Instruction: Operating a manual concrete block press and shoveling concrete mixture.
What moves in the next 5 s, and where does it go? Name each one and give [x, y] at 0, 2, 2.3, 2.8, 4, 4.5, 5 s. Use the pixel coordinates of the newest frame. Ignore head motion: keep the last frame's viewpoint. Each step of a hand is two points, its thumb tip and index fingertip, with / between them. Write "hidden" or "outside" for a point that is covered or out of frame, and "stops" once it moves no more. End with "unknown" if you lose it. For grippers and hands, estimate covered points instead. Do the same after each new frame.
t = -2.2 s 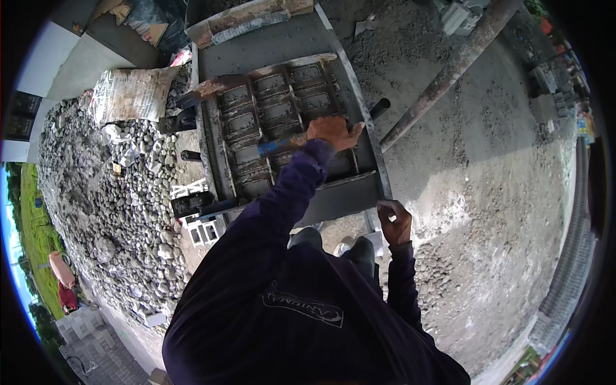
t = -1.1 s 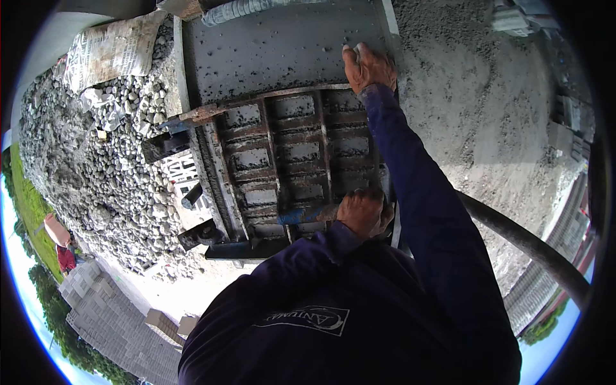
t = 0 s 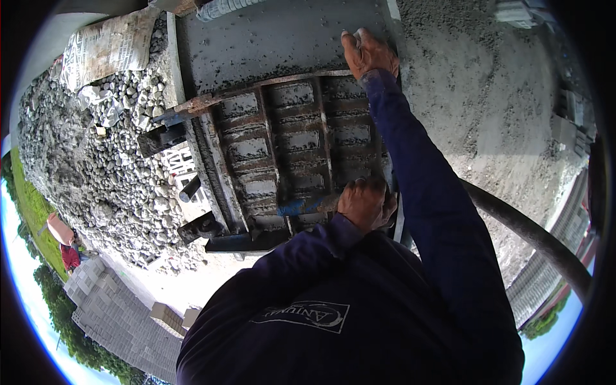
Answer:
hinged metal grid mold lid: [291, 157] [99, 203] [106, 237] stops
long rusty lever pipe: [522, 226] [511, 166] [519, 175] [539, 183] [479, 311] [439, 328] [416, 334]
metal concrete feed box: [212, 5] [212, 5] [212, 5] outside outside stops
left hand: [388, 196]/[377, 192] [90, 301]/[82, 296] [92, 233]/[88, 218] [342, 22]/outside [297, 280]/[299, 280] [283, 286]/[284, 284] [406, 335]/[415, 327]

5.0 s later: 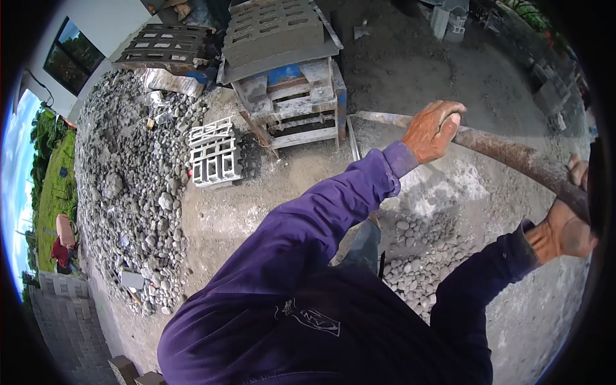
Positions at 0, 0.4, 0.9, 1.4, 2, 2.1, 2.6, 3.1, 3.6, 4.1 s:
long rusty lever pipe: [486, 144] [403, 231] [391, 213] [413, 218] [388, 212] [389, 212] [376, 218] [369, 210] [394, 156] hidden
thin flat metal bar: hidden hidden hidden [268, 145] [217, 114] [225, 97] [250, 74] [253, 83] [253, 83] hidden
left hand: [458, 129]/[461, 120] [444, 269]/[437, 268] [422, 285]/[418, 286] [250, 144]/[250, 150] [165, 159]/[172, 157] [178, 137]/[184, 136] [210, 102]/[217, 106] [297, 107]/[301, 114] [430, 93]/[433, 104] [380, 25]/[386, 33]

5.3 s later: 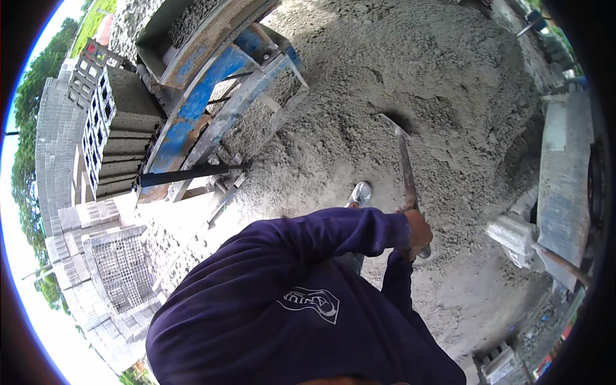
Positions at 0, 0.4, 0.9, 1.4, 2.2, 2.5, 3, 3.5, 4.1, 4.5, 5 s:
D-handle shovel: [407, 173] [304, 180] [228, 237] [300, 176] [270, 198] [233, 229] [255, 193] [263, 197] [267, 185] [268, 205] [252, 206]
left hand: [426, 224]/[426, 212] [259, 252]/[254, 232] [163, 286]/[171, 294] [242, 211]/[251, 222] [211, 246]/[221, 251] [173, 283]/[182, 292] [201, 235]/[210, 243] [193, 257]/[205, 265] [203, 238]/[213, 247] [204, 266]/[217, 274] [184, 259]/[196, 269]
right hand: [425, 211]/[407, 205] [346, 151]/[334, 155] [224, 241]/[224, 243] [310, 162]/[310, 165] [291, 172]/[292, 178] [226, 231]/[229, 234] [264, 184]/[264, 185] [262, 197]/[264, 199] [265, 183]/[265, 184] [269, 202]/[272, 204] [248, 211]/[249, 213]

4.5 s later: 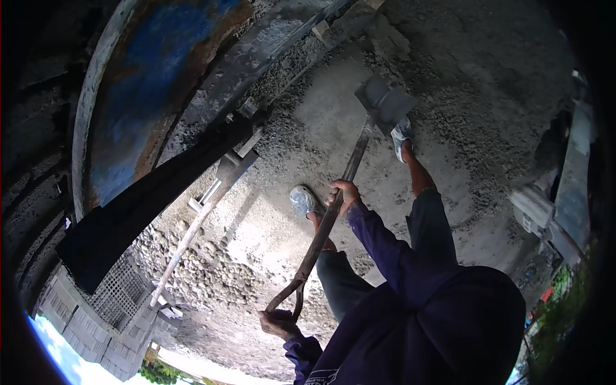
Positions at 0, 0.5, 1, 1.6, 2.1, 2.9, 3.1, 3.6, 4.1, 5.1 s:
D-handle shovel: [342, 188] [301, 186] [358, 137] [321, 195] [360, 132] [355, 136] [369, 124] [384, 163] [346, 172] [467, 130]
left hand: [257, 309]/[278, 311] [221, 310]/[244, 316] [289, 268]/[310, 272] [247, 317]/[269, 324] [294, 250]/[316, 259] [279, 263]/[304, 271] [299, 234]/[318, 244] [297, 288]/[314, 284] [270, 311]/[297, 314] [398, 270]/[378, 270]
right hand: [334, 179]/[338, 181] [287, 192]/[288, 194] [343, 134]/[345, 135] [306, 194]/[309, 198] [348, 130]/[348, 132] [342, 137]/[342, 140] [355, 120]/[356, 121] [373, 148]/[375, 149] [332, 177]/[333, 179] [444, 105]/[443, 110]

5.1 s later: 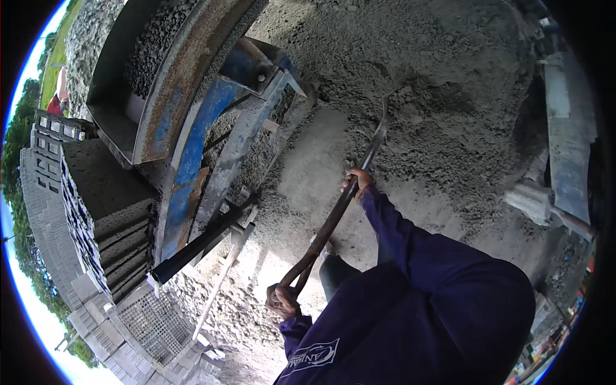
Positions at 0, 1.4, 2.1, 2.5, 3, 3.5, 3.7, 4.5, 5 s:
D-handle shovel: [352, 188] [391, 231] [474, 217] [479, 265] [450, 240] [443, 215] [476, 228] [464, 234] [436, 192]
left hand: [282, 286]/[286, 288] [391, 223]/[387, 213] [475, 244]/[485, 233] [472, 278]/[487, 271] [446, 253]/[457, 248] [442, 223]/[450, 215] [473, 237]/[486, 229] [460, 236]/[470, 227] [442, 202]/[447, 191]
right hand: [347, 168]/[349, 171] [419, 286]/[418, 282] [501, 309]/[507, 317] [480, 359]/[488, 366] [441, 333]/[447, 331] [447, 285]/[455, 287] [488, 310]/[499, 310] [476, 332]/[487, 324] [469, 299]/[478, 288]

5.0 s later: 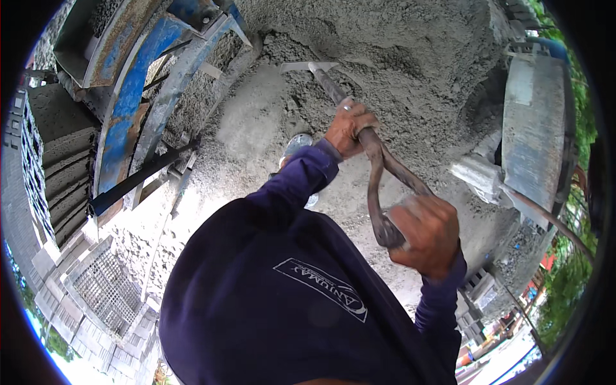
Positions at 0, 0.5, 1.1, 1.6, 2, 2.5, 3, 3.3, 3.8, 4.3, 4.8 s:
D-handle shovel: [354, 117] [342, 114] [380, 178] [383, 205] [416, 224] [421, 219] [410, 234] [410, 268] [340, 256] [352, 175] [340, 191]
left hand: [368, 140]/[373, 127] [359, 137]/[359, 124] [386, 195]/[394, 187] [379, 207]/[388, 199] [411, 239]/[417, 234] [411, 235]/[419, 232] [397, 235]/[404, 232] [389, 229]/[392, 218] [338, 254]/[333, 256] [356, 155]/[353, 156] [348, 165]/[345, 167]
right hand: [389, 227]/[398, 215] [377, 205]/[379, 189] [390, 255]/[399, 255] [383, 267]/[391, 266] [420, 292]/[428, 295] [428, 285]/[433, 288] [404, 288]/[406, 291] [391, 307]/[395, 311] [332, 341]/[331, 345] [351, 246]/[349, 250] [333, 267]/[330, 269]

